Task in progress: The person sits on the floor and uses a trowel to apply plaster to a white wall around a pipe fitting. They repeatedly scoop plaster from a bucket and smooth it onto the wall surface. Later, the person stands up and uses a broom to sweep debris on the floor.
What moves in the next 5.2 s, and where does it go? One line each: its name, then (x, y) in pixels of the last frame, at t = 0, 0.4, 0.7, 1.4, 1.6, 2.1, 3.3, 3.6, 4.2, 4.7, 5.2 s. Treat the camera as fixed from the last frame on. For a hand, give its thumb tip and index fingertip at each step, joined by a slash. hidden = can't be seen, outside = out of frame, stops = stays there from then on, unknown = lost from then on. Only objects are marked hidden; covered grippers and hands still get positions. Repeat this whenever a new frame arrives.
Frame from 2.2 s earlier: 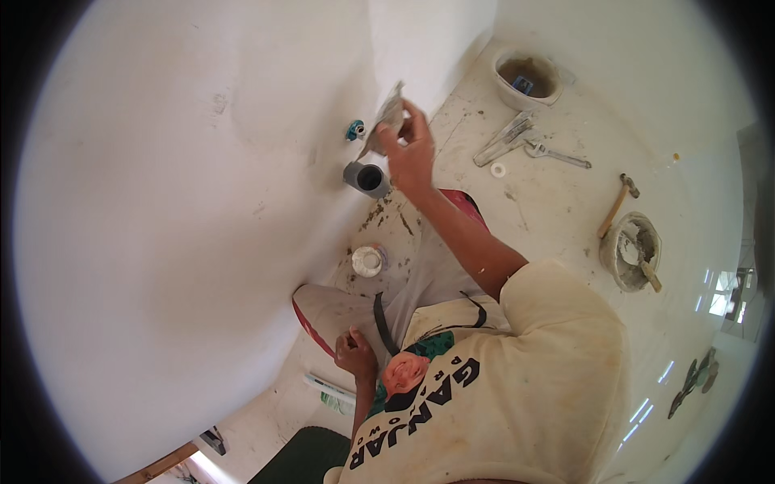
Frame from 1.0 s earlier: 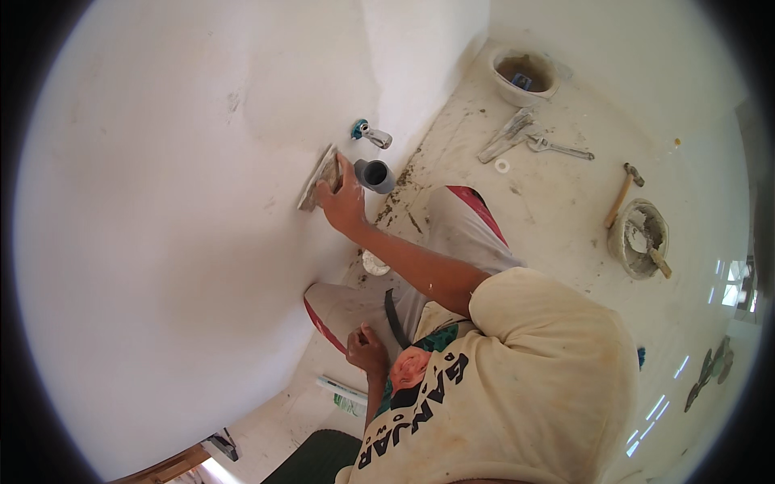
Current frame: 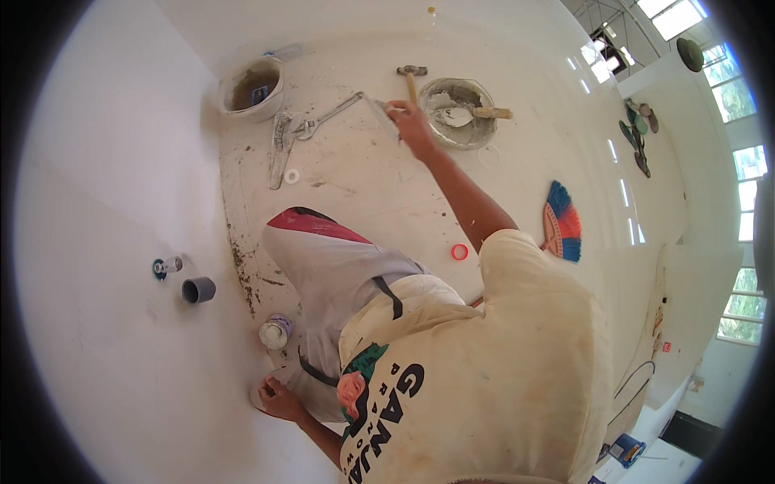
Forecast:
small pointed plastering trowel: (385, 116) (448, 120) (445, 123) (439, 120) (446, 118) (445, 117) (314, 160) (194, 297) (169, 317) (162, 307) (187, 328)
left hand: (267, 377)/(271, 379) (249, 328)/(244, 326) (264, 305)/(259, 299) (285, 300)/(278, 293) (289, 308)/(280, 301) (288, 318)/(280, 308) (304, 311)/(289, 297) (310, 342)/(298, 332) (298, 368)/(286, 360) (296, 366)/(285, 358) (305, 360)/(291, 350)
right hand: (388, 110)/(389, 106) (454, 113)/(449, 113) (451, 115)/(447, 115) (446, 113)/(440, 112) (451, 112)/(446, 111) (451, 110)/(444, 108) (315, 146)/(301, 148) (200, 302)/(185, 280) (179, 326)/(168, 296) (169, 311)/(161, 282) (195, 330)/(181, 307)

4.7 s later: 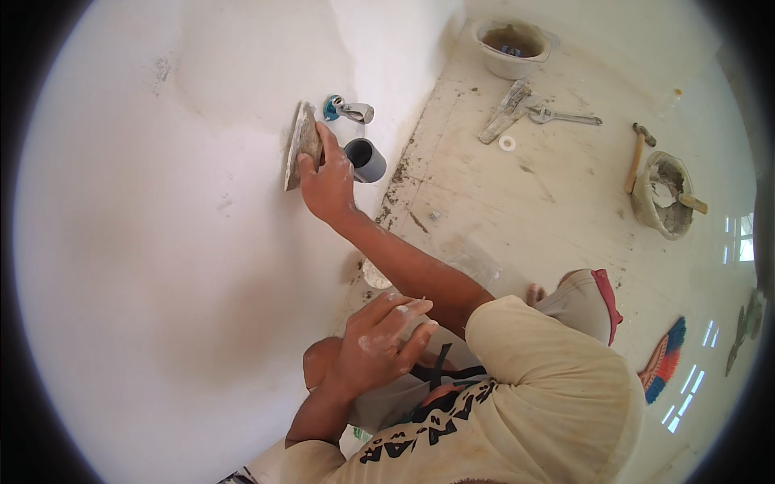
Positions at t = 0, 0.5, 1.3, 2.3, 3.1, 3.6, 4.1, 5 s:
small pointed plastering trowel: (302, 145) (309, 188) (304, 210) (310, 195) (316, 222) (296, 147) (297, 150) (301, 201)
left hand: (429, 324)/(427, 306) (445, 324)/(441, 301) (455, 332)/(457, 303) (461, 321)/(461, 291) (446, 318)/(444, 288) (443, 315)/(440, 287) (454, 310)/(454, 283) (453, 311)/(453, 281)
right hand: (307, 154)/(323, 122) (316, 198)/(321, 163) (316, 223)/(316, 191) (316, 212)/(325, 172) (318, 231)/(324, 194) (298, 161)/(317, 124) (297, 167)/(322, 127) (304, 214)/(321, 171)

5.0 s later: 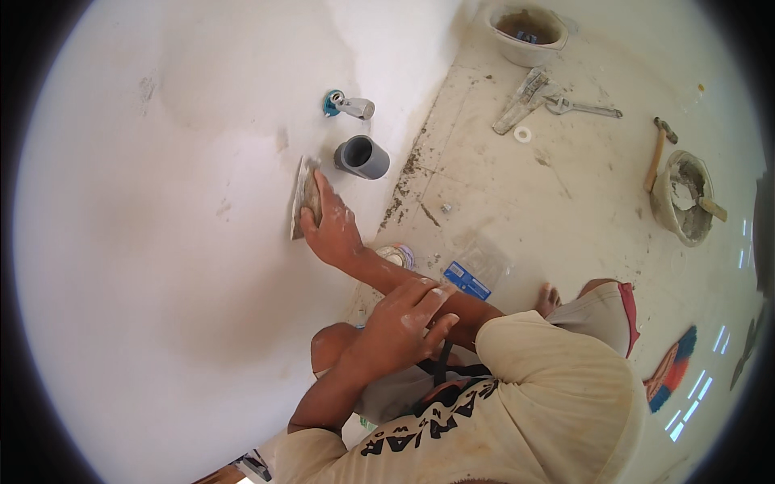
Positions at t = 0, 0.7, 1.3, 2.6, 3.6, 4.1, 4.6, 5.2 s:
small pointed plastering trowel: (305, 196) (298, 150) (282, 149) (307, 189) (324, 236) (323, 226) (327, 218) (313, 180)
left hand: (452, 316)/(453, 286) (451, 320)/(450, 285) (444, 318)/(443, 284) (458, 318)/(456, 280) (322, 155)/(314, 142) (335, 114)/(324, 103) (323, 115)/(320, 110) (281, 175)/(279, 173)
right hand: (308, 209)/(325, 165) (301, 166)/(323, 123) (288, 167)/(304, 119) (312, 208)/(323, 161) (324, 242)/(329, 202) (326, 238)/(332, 196) (329, 229)/(338, 187) (314, 195)/(332, 152)

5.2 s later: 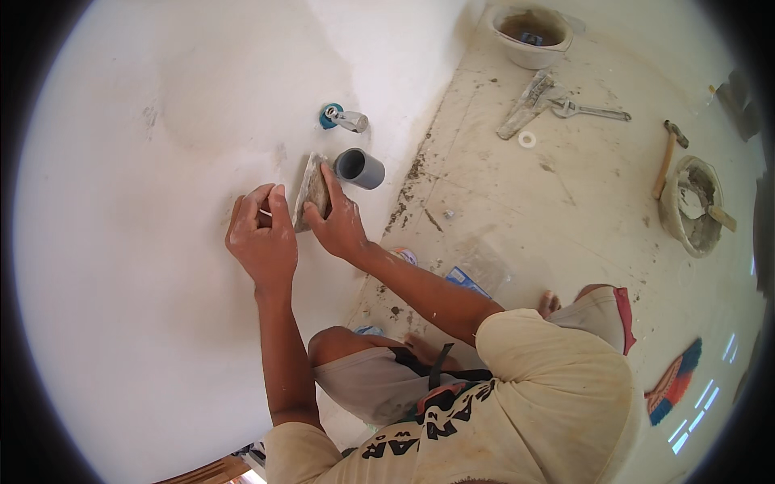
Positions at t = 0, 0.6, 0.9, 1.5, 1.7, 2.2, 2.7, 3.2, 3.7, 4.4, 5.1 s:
small pointed plastering trowel: (311, 191) (297, 161) (297, 162) (295, 162) (291, 205) (299, 196) (306, 184) (288, 168) (287, 178) (320, 214) (288, 166)
left hand: (275, 190)/(274, 188) (304, 238)/(302, 239) (307, 240)/(306, 239) (300, 251)/(299, 251) (304, 246)/(304, 244) (310, 248)/(307, 245) (327, 244)/(322, 237) (338, 250)/(331, 237) (344, 251)/(338, 237) (348, 245)/(341, 228) (349, 258)/(340, 239)
right hand: (311, 206)/(329, 164) (298, 164)/(326, 137) (296, 168)/(323, 137) (294, 172)/(320, 138) (291, 215)/(308, 175) (298, 205)/(313, 166) (305, 197)/(323, 159) (291, 189)/(301, 147) (291, 195)/(297, 150) (321, 238)/(328, 198) (293, 186)/(305, 142)

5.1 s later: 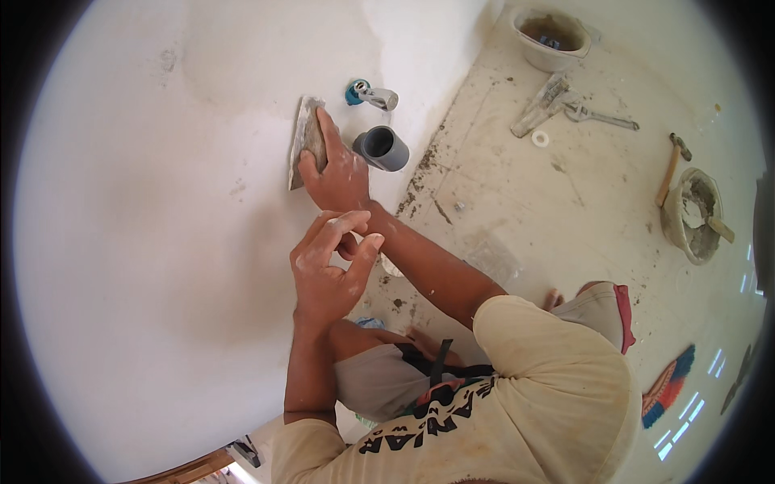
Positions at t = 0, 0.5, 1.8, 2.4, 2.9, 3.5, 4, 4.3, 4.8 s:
small pointed plastering trowel: (306, 140) (309, 145) (303, 194) (585, 66) (692, 244) (677, 236) (685, 241) (693, 233) (625, 138)
left hand: (374, 239)/(366, 217) (387, 250)/(379, 226) (382, 236)/(375, 211) (411, 244)/(412, 217) (417, 241)/(421, 213) (423, 231)/(428, 203) (425, 230)/(429, 200) (441, 236)/(444, 204) (478, 258)/(478, 219)
right hand: (310, 162)/(326, 117) (315, 164)/(327, 116) (311, 214)/(312, 167) (588, 54)/(577, 43) (693, 239)/(690, 239) (680, 236)/(678, 231) (693, 233)/(687, 232) (704, 228)/(698, 224) (642, 137)/(622, 121)

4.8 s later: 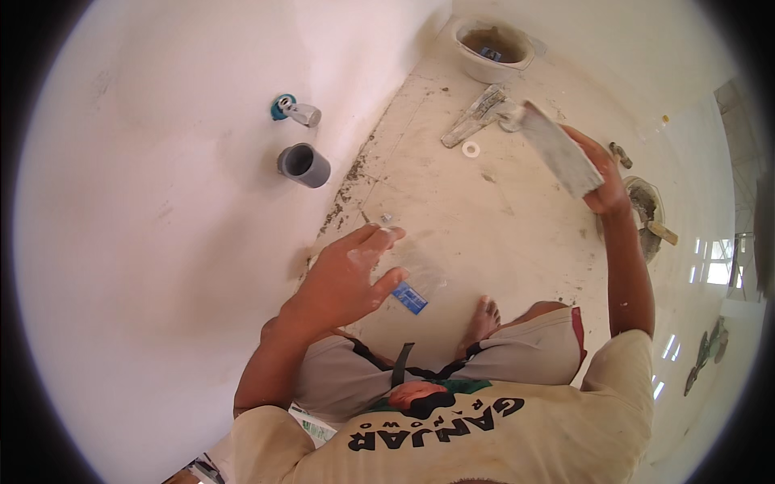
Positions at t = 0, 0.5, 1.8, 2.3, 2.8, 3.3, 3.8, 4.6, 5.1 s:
small pointed plastering trowel: (559, 150) (269, 150) (240, 159) (249, 146) (242, 139) (250, 123) (227, 114) (199, 153) (217, 131)
left hand: (400, 275)/(399, 236) (386, 303)/(383, 267) (354, 312)/(350, 278) (360, 309)/(357, 276) (362, 312)/(358, 279) (360, 307)/(355, 277) (361, 302)/(356, 271) (365, 296)/(364, 269) (362, 292)/(360, 265)
right hand: (579, 149)/(558, 133) (276, 151)/(280, 130) (244, 177)/(249, 140) (254, 157)/(258, 122) (251, 149)/(254, 112) (254, 136)/(260, 100) (242, 132)/(240, 96) (226, 158)/(215, 124) (241, 141)/(234, 107)

